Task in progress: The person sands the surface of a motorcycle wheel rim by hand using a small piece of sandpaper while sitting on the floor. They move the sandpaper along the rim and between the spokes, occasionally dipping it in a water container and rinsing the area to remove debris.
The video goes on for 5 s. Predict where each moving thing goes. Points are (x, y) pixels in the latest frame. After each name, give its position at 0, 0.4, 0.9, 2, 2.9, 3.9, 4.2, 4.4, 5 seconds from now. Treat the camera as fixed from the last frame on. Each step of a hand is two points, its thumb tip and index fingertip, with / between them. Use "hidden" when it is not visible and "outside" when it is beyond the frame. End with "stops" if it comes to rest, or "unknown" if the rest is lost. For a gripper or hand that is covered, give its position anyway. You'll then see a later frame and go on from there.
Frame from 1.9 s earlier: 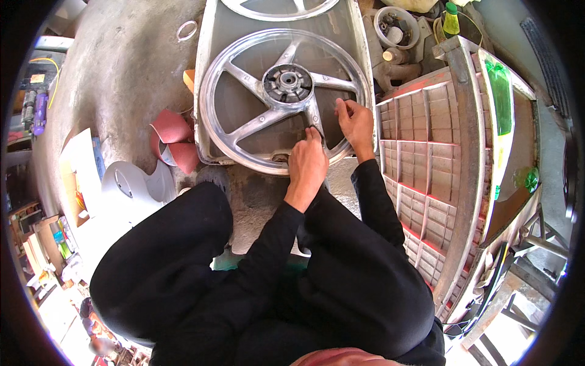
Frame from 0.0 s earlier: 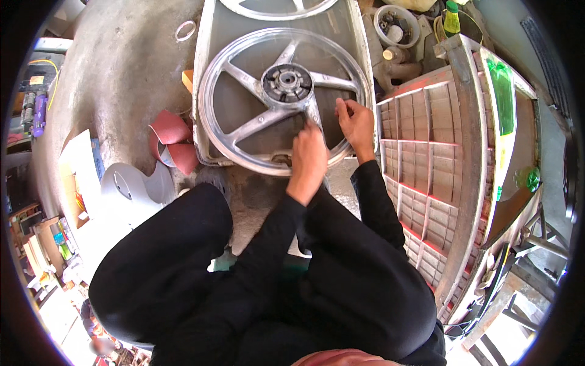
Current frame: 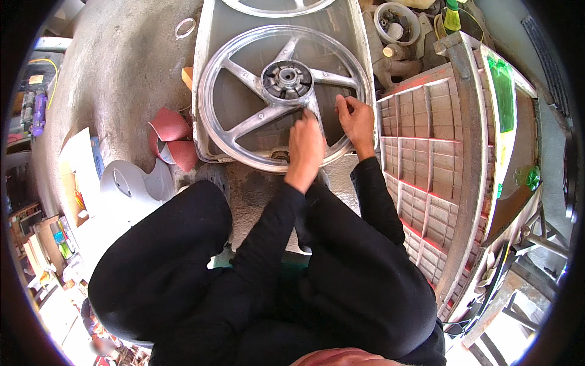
small dark piece of sandpaper: (305, 113) (303, 109) (305, 118) (301, 113) (307, 123) (280, 124) (282, 125) (286, 126) (289, 127)
left hand: (316, 130)/(310, 116) (314, 127)/(307, 117) (313, 135)/(308, 121) (311, 130)/(312, 123) (317, 133)/(315, 128) (293, 121)/(288, 120) (292, 121)/(288, 117) (296, 122)/(294, 115) (299, 126)/(296, 118)
right hand: (340, 97)/(342, 108) (338, 96)/(341, 107) (338, 95)/(340, 107) (339, 95)/(340, 106) (339, 94)/(340, 105) (323, 97)/(327, 115) (325, 103)/(326, 120) (325, 95)/(326, 111) (306, 96)/(300, 113)

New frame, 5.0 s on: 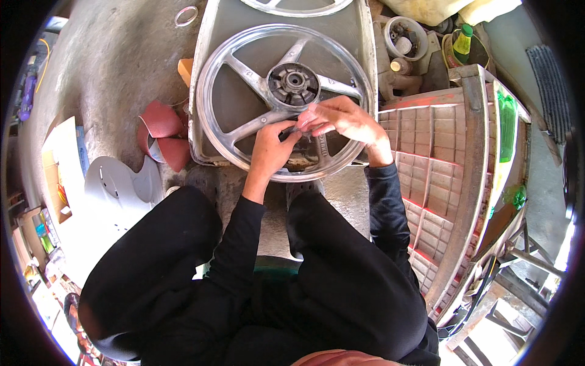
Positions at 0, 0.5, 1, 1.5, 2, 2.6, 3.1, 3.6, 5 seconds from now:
small dark piece of sandpaper: (288, 133) (289, 134) (291, 134) (288, 133) (293, 139) (319, 142) (314, 144) (302, 153) (311, 130)
left hand: (299, 133)/(296, 124) (295, 132)/(296, 126) (300, 136)/(297, 128) (297, 136)/(294, 126) (304, 141)/(297, 134) (325, 151)/(315, 139) (326, 154)/(309, 144) (319, 159)/(299, 148) (318, 136)/(311, 127)
right hand: (313, 104)/(304, 121) (320, 107)/(323, 120) (313, 110)/(306, 124) (322, 102)/(326, 117) (332, 107)/(331, 115) (341, 101)/(335, 110) (345, 100)/(336, 109) (347, 100)/(337, 109) (350, 98)/(340, 107)

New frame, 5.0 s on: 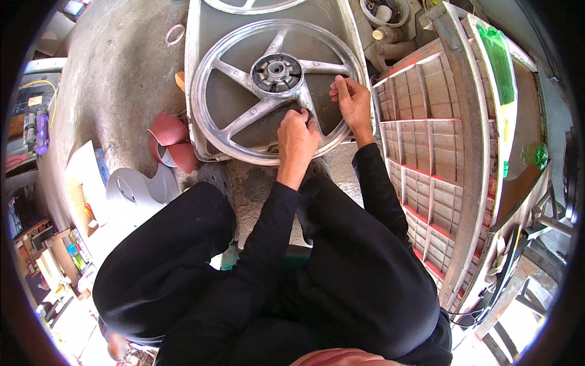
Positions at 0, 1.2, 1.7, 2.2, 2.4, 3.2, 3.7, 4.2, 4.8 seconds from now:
left hand: (313, 118)/(306, 111) (309, 127)/(305, 117) (307, 121)/(315, 110) (299, 132)/(322, 126) (303, 139)/(325, 131) (306, 143)/(323, 133) (299, 125)/(317, 113) (302, 132)/(321, 124) (301, 131)/(321, 123)

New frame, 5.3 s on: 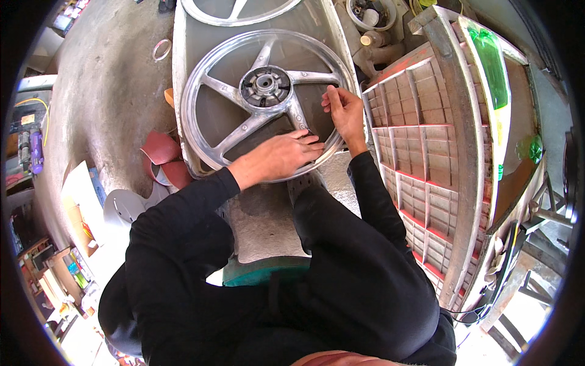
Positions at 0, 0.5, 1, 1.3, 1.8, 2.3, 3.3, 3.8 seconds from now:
small dark piece of sandpaper: hidden hidden hidden hidden hidden hidden (310, 132) (288, 104)
left hand: (300, 156)/(317, 147) (289, 144)/(307, 129) (292, 143)/(310, 134) (294, 148)/(311, 138) (285, 129)/(302, 118) (290, 131)/(302, 117) (293, 152)/(310, 141) (288, 126)/(304, 119)

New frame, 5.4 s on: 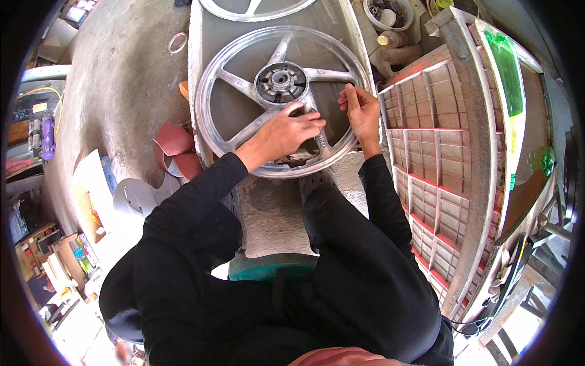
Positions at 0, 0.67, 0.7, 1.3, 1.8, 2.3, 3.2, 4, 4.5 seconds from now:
small dark piece of sandpaper: (302, 112) hidden hidden hidden (290, 105) (250, 121) hidden hidden hidden
left hand: (304, 138)/(318, 133) (306, 134)/(322, 127) (307, 138)/(323, 132) (304, 142)/(320, 133) (286, 104)/(293, 101) (224, 105)/(214, 98) (224, 109)/(219, 104) stops
right hand: (347, 85)/(340, 96) (345, 85)/(338, 96) (345, 85)/(338, 96) (321, 99)/(329, 93) (290, 116)/(296, 100) (266, 131)/(250, 118) (266, 144)/(241, 130) (277, 138)/(250, 124) (270, 140)/(250, 130)

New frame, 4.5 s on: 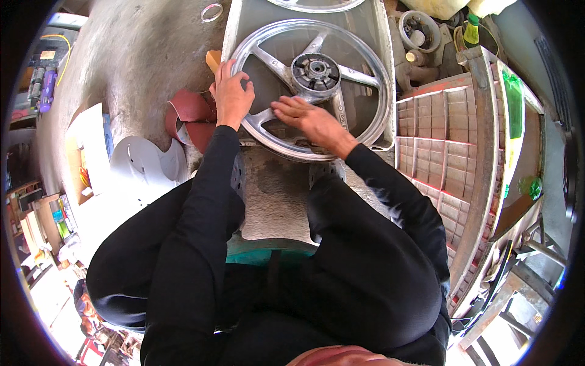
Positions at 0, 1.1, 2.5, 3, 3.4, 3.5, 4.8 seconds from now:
small dark piece of sandpaper: hidden (319, 108) (338, 136) (337, 103) (342, 132) (342, 132) (353, 139)
left hand: (249, 85)/(246, 80) (249, 81)/(246, 77) (324, 145)/(341, 137) (329, 127)/(344, 123) (327, 145)/(347, 141) (328, 150)/(347, 143) (347, 141)/(355, 139)
right hand: (294, 124)/(277, 110) (330, 112)/(316, 101) (356, 90)/(365, 80) (362, 87)/(365, 82) (363, 88)/(365, 84) (363, 88)/(364, 84) (393, 88)/(381, 83)

